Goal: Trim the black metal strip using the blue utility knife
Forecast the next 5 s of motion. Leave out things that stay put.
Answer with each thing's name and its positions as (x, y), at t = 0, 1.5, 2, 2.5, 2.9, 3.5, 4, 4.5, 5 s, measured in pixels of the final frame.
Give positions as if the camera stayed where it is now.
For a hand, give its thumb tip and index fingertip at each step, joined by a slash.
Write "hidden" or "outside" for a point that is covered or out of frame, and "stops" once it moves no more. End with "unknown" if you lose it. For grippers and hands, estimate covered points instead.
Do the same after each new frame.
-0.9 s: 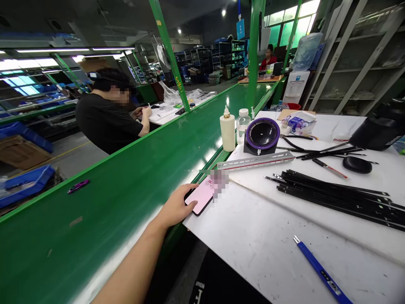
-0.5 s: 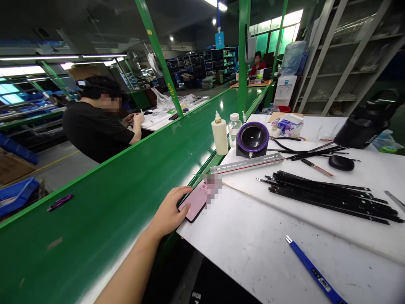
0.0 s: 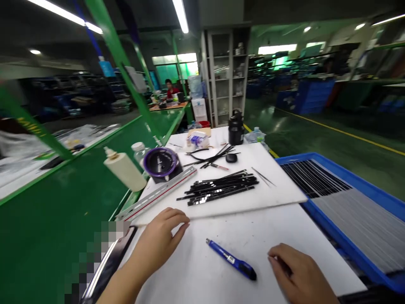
blue utility knife: (232, 259) (232, 259) (232, 259) (232, 259) (225, 256) (224, 298) outside outside outside
right hand: (273, 260)/(269, 265) (253, 274)/(251, 273) outside outside (229, 264)/(225, 251) unknown

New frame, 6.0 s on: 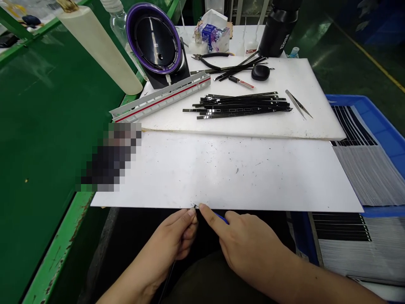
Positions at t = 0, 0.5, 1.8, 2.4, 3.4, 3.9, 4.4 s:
black metal strip: (170, 272) (168, 272) (163, 275) (164, 274) (167, 272) stops

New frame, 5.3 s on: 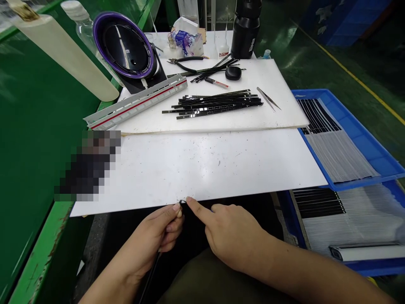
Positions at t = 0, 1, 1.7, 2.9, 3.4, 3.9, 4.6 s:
black metal strip: (154, 265) (158, 267) (157, 268) (157, 245) (162, 232) (149, 264) hidden
left hand: (181, 203)/(173, 224) (181, 203)/(174, 225) (181, 205)/(175, 224) (172, 206)/(182, 221) (177, 204)/(174, 223) (178, 203)/(174, 223) (178, 208)/(175, 223)
right hand: (211, 222)/(190, 199) (213, 228)/(190, 201) (210, 232)/(188, 201) (219, 220)/(196, 195) (208, 222)/(184, 198) (208, 223)/(184, 199) (213, 224)/(185, 203)

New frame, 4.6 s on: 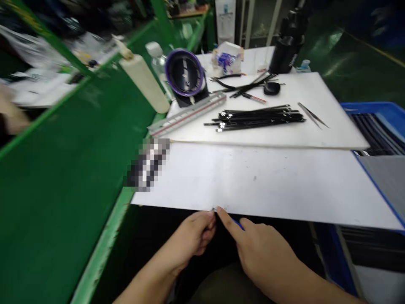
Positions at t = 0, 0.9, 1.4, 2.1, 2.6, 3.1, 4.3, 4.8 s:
left hand: (213, 214)/(209, 228) (210, 218)/(209, 234) (210, 218)/(209, 234) (206, 212)/(202, 229) stops

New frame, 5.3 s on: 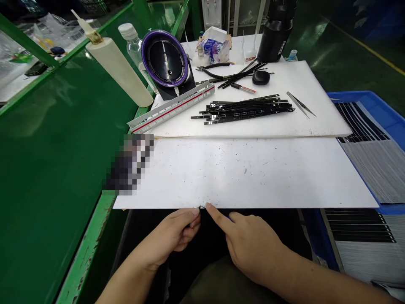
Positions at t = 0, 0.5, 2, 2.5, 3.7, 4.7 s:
black metal strip: hidden hidden (187, 234) (172, 268) (168, 278) hidden
blue utility knife: hidden hidden hidden hidden (222, 205) (207, 247)
left hand: (200, 208)/(193, 226) (200, 207)/(195, 226) (199, 209)/(197, 227) (198, 207)/(194, 226) (197, 210)/(193, 227) (154, 216)/(171, 230)
right hand: (232, 232)/(207, 206) (230, 231)/(206, 206) (232, 232)/(211, 206) (228, 230)/(204, 205) (231, 223)/(215, 196) (211, 253)/(198, 247)

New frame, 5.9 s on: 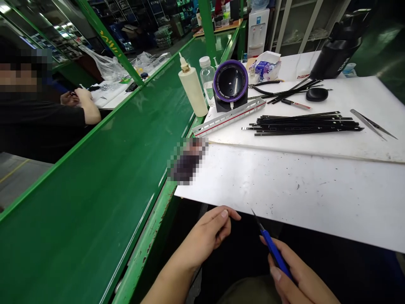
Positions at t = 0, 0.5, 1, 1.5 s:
left hand: (228, 210)/(239, 220) (234, 216)/(241, 234) (240, 219)/(245, 233) (241, 211)/(243, 225)

